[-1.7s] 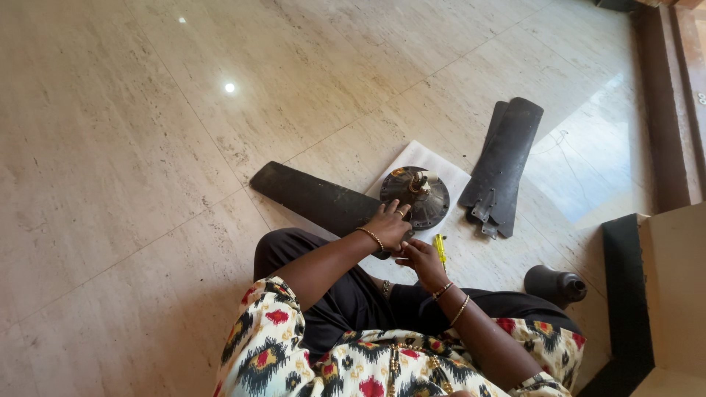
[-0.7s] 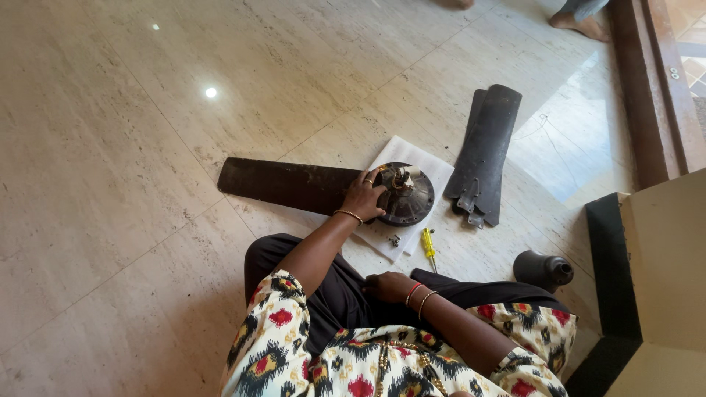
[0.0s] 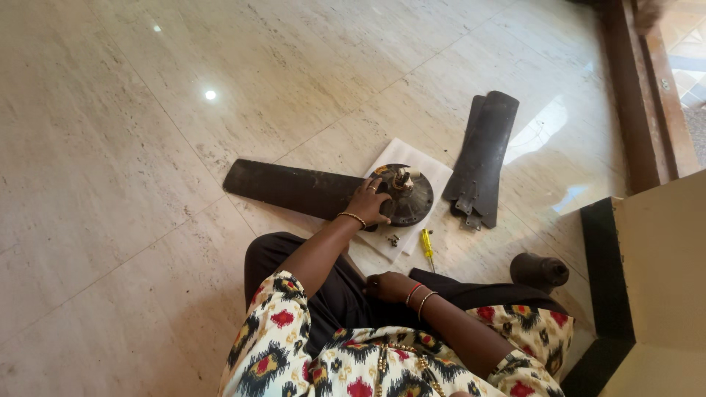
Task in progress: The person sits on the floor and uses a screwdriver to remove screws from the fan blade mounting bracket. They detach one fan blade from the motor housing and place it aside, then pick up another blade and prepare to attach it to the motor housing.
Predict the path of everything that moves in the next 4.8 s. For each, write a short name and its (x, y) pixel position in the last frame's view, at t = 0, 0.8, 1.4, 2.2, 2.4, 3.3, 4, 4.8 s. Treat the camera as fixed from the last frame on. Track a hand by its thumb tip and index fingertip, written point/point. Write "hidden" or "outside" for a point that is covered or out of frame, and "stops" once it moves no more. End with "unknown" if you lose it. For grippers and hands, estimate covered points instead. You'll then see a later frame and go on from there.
dark fan blade: (300, 190) (295, 177) (309, 190) (340, 157) (343, 158) (333, 163) (302, 202) (264, 206)
left hand: (388, 224)/(389, 198) (381, 198)/(380, 173) (387, 218)/(393, 201) (399, 229)/(407, 179) (397, 229)/(415, 181) (413, 185)/(411, 167) (376, 187)/(361, 174) (344, 167)/(324, 175)
right hand: (365, 292)/(368, 287) (362, 282)/(365, 275) (388, 220)/(383, 216) (420, 213)/(412, 212) (418, 213)/(411, 214) (413, 221)/(404, 222) (406, 210)/(399, 215) (371, 262)/(372, 254)

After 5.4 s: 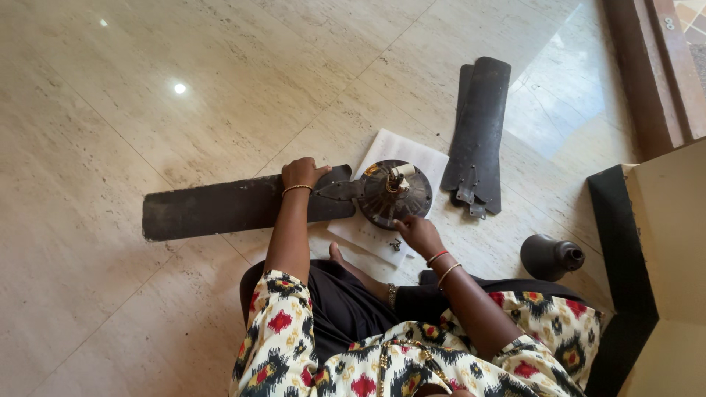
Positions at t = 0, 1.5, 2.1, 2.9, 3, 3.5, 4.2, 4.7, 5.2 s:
dark fan blade: (245, 205) (254, 239) (252, 229) stops
left hand: (331, 169)/(313, 172) (332, 187)/(315, 193) (331, 185)/(312, 191) (330, 184)/(312, 192) (330, 185)/(312, 191) (330, 184)/(312, 189) stops
right hand: (394, 223)/(400, 229) (413, 214)/(420, 211) (412, 216)/(419, 212) (397, 226)/(410, 230) (400, 231)/(413, 234) (404, 237)/(406, 236) (402, 234)/(403, 235) (402, 236)/(404, 238) (397, 241)/(395, 239)

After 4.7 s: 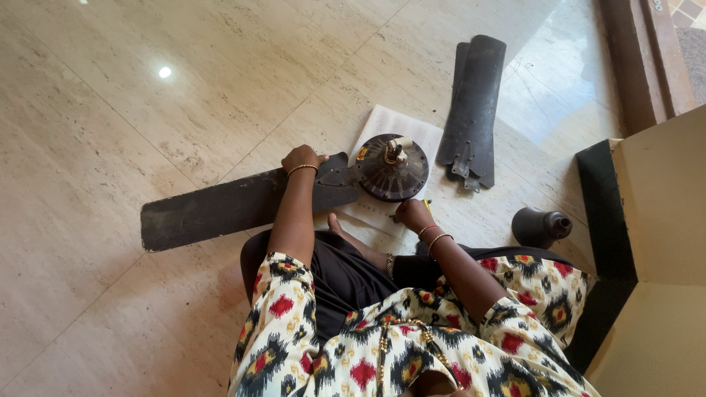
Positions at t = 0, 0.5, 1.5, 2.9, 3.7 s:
small metal screw: (394, 215) (388, 214) (361, 164) stops
right hand: (397, 212)/(400, 214) (392, 216)/(390, 213) (363, 165)/(362, 164) (363, 167)/(370, 166) (380, 150)/(378, 145)

